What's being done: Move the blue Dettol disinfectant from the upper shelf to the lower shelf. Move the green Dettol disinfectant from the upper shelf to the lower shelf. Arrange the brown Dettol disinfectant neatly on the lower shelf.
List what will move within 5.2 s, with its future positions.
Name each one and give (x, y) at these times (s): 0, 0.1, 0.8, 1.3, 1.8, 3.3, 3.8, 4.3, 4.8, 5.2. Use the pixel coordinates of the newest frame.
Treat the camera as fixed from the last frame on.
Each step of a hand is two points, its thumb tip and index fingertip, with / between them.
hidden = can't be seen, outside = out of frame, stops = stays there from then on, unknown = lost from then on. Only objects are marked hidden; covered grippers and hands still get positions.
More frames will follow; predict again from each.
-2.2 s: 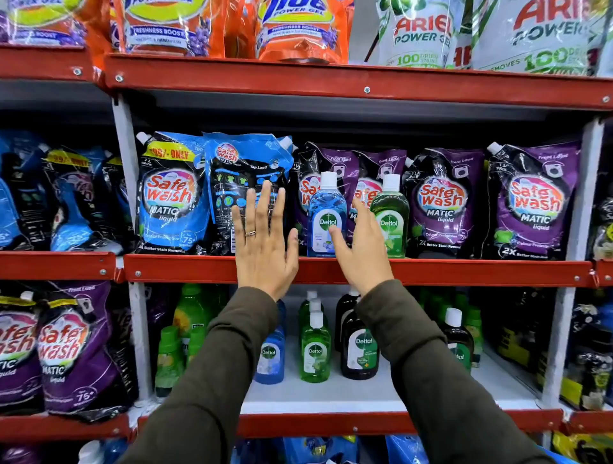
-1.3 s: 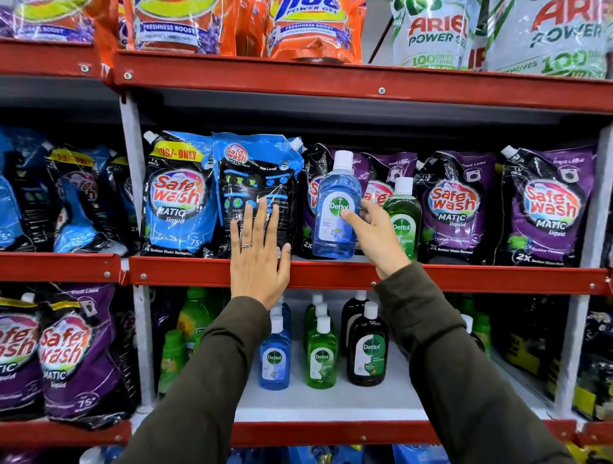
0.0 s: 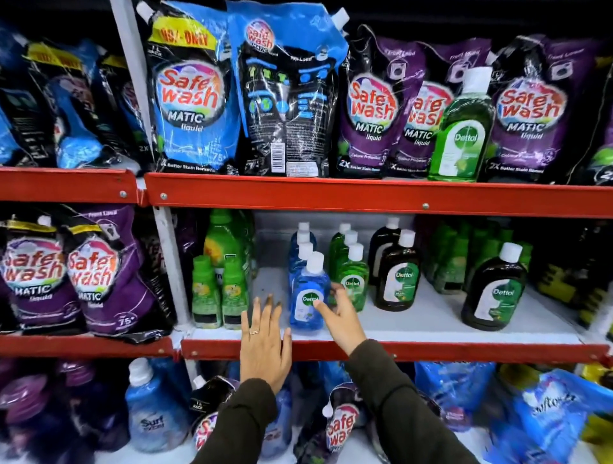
green Dettol bottle: (463, 132) (463, 132) (463, 132) (463, 132) (464, 133) (405, 274) (365, 297) (358, 299) stops
left hand: (286, 331)/(277, 309) (286, 331)/(277, 306) (294, 315)/(278, 285) (384, 235)/(377, 194) (392, 207)/(383, 167) (364, 306)/(356, 273) (356, 356)/(342, 326) (354, 360)/(342, 333) (358, 359)/(343, 332) (359, 358)/(342, 334)
right hand: (317, 303)/(324, 285) (313, 304)/(319, 287) (348, 297)/(351, 276) (443, 212)/(455, 189) (478, 144)/(489, 121) (417, 284)/(426, 260) (377, 305)/(382, 285) (369, 305)/(373, 287) (449, 286)/(459, 277) (497, 284)/(524, 275)

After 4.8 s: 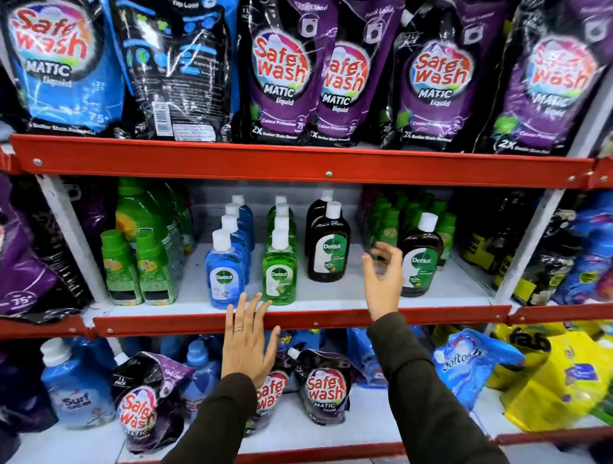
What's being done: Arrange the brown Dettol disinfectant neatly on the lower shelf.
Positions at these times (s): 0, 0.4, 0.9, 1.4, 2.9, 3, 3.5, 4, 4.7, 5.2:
brown Dettol bottle: (420, 258) (420, 258) (417, 259) (345, 261) (335, 264) stops
left hand: (276, 328)/(267, 303) (278, 327)/(266, 305) (279, 326)/(265, 306) (278, 327)/(266, 306) (318, 282)/(309, 262) (300, 283)/(299, 263) (267, 267)/(260, 253) (263, 268)/(264, 252) (201, 272)/(195, 256) (211, 273)/(206, 257)
right hand: (365, 255)/(376, 246) (413, 252)/(441, 244) (409, 258)/(424, 247) (343, 264)/(356, 248) (356, 284)/(361, 268) (353, 287)/(354, 270) (293, 274)/(296, 257) (292, 276)/(294, 257) (239, 288)/(244, 263) (235, 293)/(243, 269)

